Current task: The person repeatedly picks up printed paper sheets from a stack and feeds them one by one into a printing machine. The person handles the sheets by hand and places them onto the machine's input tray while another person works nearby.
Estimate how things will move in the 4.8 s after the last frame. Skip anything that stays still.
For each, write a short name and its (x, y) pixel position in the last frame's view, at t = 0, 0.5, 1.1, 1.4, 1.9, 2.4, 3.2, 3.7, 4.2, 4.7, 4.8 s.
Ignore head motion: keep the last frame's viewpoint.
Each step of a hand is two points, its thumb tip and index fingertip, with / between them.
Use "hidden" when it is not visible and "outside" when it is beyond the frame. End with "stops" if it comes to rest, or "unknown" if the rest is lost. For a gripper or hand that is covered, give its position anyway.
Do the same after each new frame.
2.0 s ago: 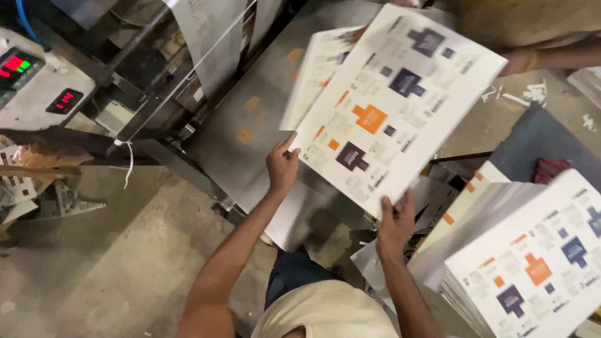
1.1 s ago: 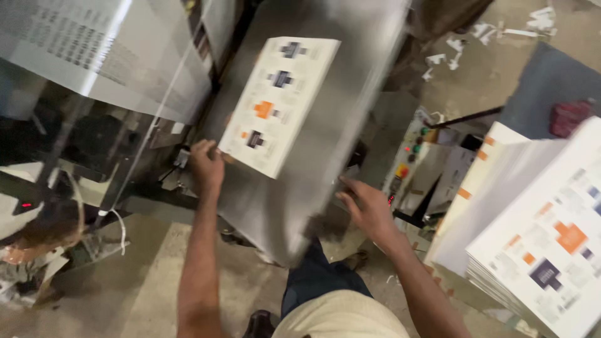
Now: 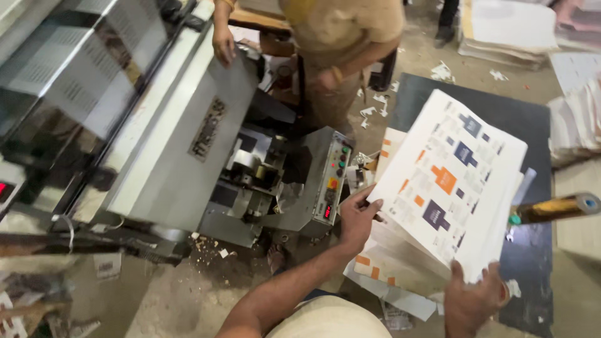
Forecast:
printed paper sheet: (451, 177) (289, 110) (236, 129) (234, 133) hidden hidden (186, 111) hidden hidden hidden hidden
printed paper sheet: hidden (425, 171) (425, 171) (425, 171) (425, 171) (438, 174) (274, 112) (241, 127) (191, 111) hidden hidden
left hand: (381, 203)/(377, 185) (209, 177)/(201, 160) (194, 176)/(193, 168) (179, 171)/(176, 168) (255, 163)/(254, 154) (372, 210)/(360, 189) (202, 172)/(197, 160) (197, 172)/(195, 165) (155, 150)/(153, 142) (360, 195)/(351, 186) (367, 200)/(356, 183)
right hand: (456, 264)/(486, 263) (311, 198)/(323, 183) (252, 172)/(259, 165) (237, 165)/(244, 158) (417, 212)/(438, 207) (418, 250)/(437, 245) (287, 180)/(302, 164) (255, 163)/(262, 156) (256, 158)/(256, 143) (415, 237)/(436, 231) (403, 239)/(422, 233)

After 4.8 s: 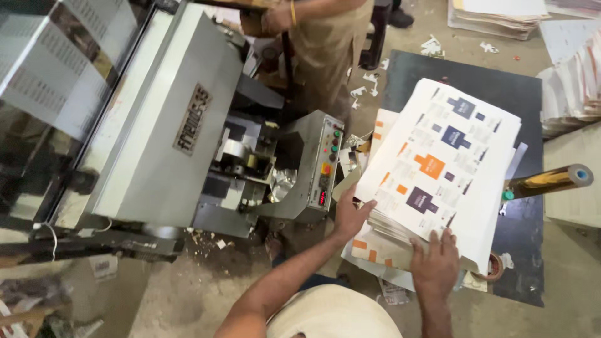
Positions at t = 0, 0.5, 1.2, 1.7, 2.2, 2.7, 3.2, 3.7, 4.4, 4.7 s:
printed paper sheet: (441, 164) (426, 159) (213, 118) (199, 116) (99, 79) (99, 79) (99, 79) (99, 79) hidden hidden
printed paper sheet: hidden (474, 174) (474, 174) (474, 174) (474, 174) (436, 161) (419, 144) (260, 103) (220, 120) (223, 22)
left hand: (375, 203)/(361, 185) (355, 183)/(353, 164) (190, 178)/(187, 169) (183, 178)/(183, 173) (162, 153)/(163, 149) (368, 197)/(359, 181) (336, 169)/(335, 152) (189, 171)/(183, 161) (178, 172)/(174, 171) (141, 154)/(140, 148)
right hand: (415, 242)/(435, 235) (442, 242)/(457, 236) (249, 170)/(264, 156) (239, 167)/(246, 161) (330, 180)/(344, 162) (409, 231)/(431, 223) (428, 228)/(442, 218) (261, 167)/(274, 149) (232, 155)/(239, 151) (270, 164)/(269, 149)

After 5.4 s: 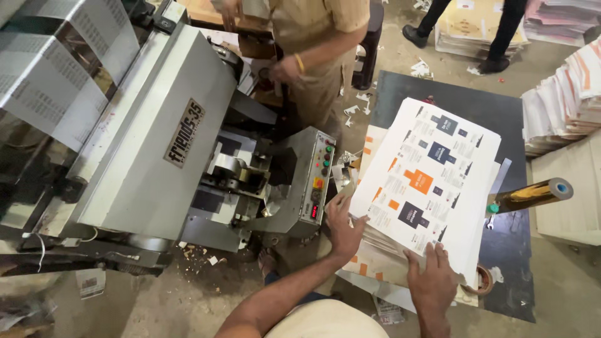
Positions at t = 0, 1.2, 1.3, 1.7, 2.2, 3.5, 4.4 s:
printed paper sheet: (429, 178) (235, 144) (233, 145) (214, 138) hidden (171, 119) hidden
printed paper sheet: hidden (422, 177) (422, 177) (422, 177) (422, 177) (249, 125) (196, 130)
left hand: (364, 218)/(353, 199) (184, 187)/(182, 178) (184, 190)/(181, 181) (155, 188)/(151, 185) (266, 175)/(265, 166) (192, 181)/(188, 170) (152, 180)/(146, 175)
right hand: (409, 254)/(430, 245) (240, 179)/(253, 166) (241, 180)/(252, 168) (217, 160)/(226, 154) (403, 215)/(424, 209) (268, 183)/(278, 167) (210, 160)/(215, 150)

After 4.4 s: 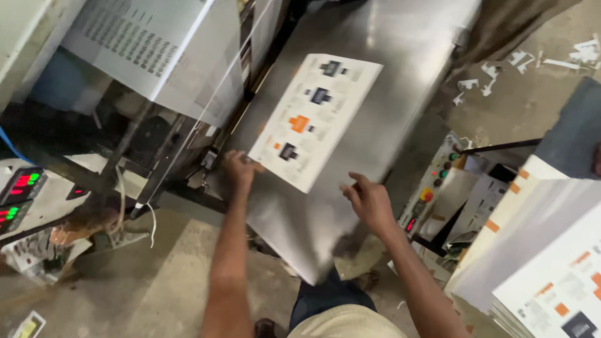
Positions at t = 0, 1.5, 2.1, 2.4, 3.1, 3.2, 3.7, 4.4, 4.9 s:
printed paper sheet: (315, 117) (267, 180) (267, 180) hidden hidden hidden hidden hidden hidden
printed paper sheet: (568, 286) (543, 206) (336, 124) (334, 125) hidden hidden hidden (417, 58) hidden
printed paper sheet: hidden (578, 277) (578, 277) (578, 277) (578, 277) (570, 268) (588, 273) (361, 121) (325, 115)
left hand: (246, 156)/(242, 149) (421, 256)/(419, 232) (277, 164)/(278, 154) (266, 159)/(267, 153) (453, 255)/(452, 242) (478, 282)/(464, 260) (528, 297)/(533, 280) (290, 163)/(289, 151) (269, 155)/(269, 147)
right hand: (345, 188)/(352, 174) (514, 323)/(527, 303) (343, 190)/(353, 183) (340, 187)/(348, 185) outside outside outside (364, 194)/(387, 178) (341, 175)/(350, 168)

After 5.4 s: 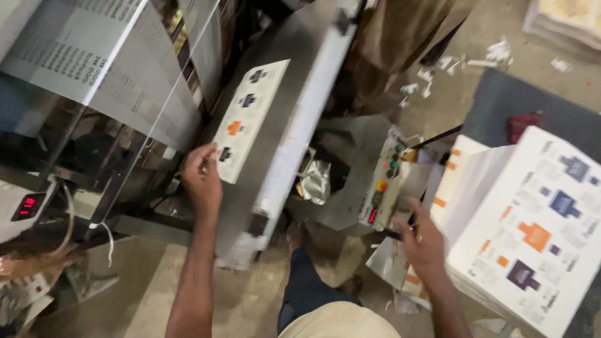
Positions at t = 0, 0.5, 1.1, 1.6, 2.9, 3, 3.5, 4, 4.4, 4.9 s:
printed paper sheet: (540, 230) (516, 227) (509, 202) (326, 113) hidden hidden hidden (205, 144) (205, 144) hidden
printed paper sheet: hidden hidden (524, 228) (524, 228) (524, 228) (524, 228) (510, 219) (425, 143) (296, 120) (283, 116)
left hand: (210, 158)/(213, 150) (457, 269)/(448, 248) (457, 246)/(462, 221) (251, 173)/(247, 160) (354, 196)/(356, 187) (406, 227)/(403, 213) (456, 247)/(455, 237) (333, 196)/(328, 173) (244, 165)/(244, 156) (231, 163)/(231, 157)
right hand: (397, 221)/(413, 202) (485, 311)/(512, 311) (506, 299)/(505, 286) (331, 198)/(340, 185) (506, 285)/(542, 286) (502, 302)/(535, 306) (500, 309)/(531, 312) (437, 245)/(444, 229) (306, 174)/(319, 165) (293, 167)/(300, 167)

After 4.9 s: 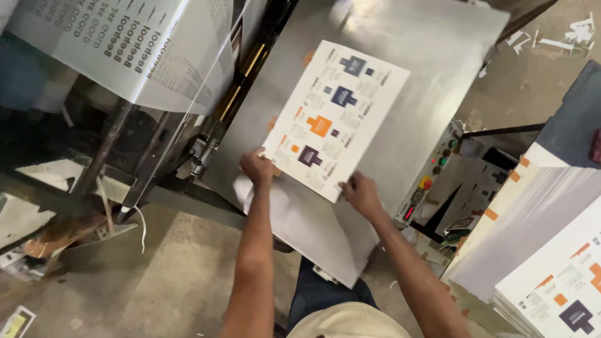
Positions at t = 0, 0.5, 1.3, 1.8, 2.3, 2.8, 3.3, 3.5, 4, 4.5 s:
printed paper sheet: (333, 117) (284, 121) (284, 121) (284, 121) (284, 121) hidden hidden hidden hidden hidden
printed paper sheet: (568, 280) (568, 280) (593, 268) (476, 161) (336, 111) (309, 106) hidden hidden hidden (299, 117)
printed paper sheet: hidden hidden hidden (573, 262) (573, 262) (573, 262) (573, 262) (569, 255) (582, 258) (420, 123)
left hand: (264, 160)/(264, 153) (306, 195)/(311, 186) (535, 306)/(537, 291) (355, 212)/(351, 189) (276, 155)/(275, 145) (242, 147)/(236, 141) (447, 240)/(447, 222) (492, 287)/(485, 265) (548, 301)/(556, 275) (315, 181)/(312, 159)
right hand: (341, 184)/(349, 182) (492, 277)/(521, 264) outside (465, 280)/(480, 263) (346, 179)/(356, 171) (353, 183)/(355, 172) (551, 331)/outside (522, 329)/(550, 333) outside/(557, 337) (417, 233)/(439, 216)

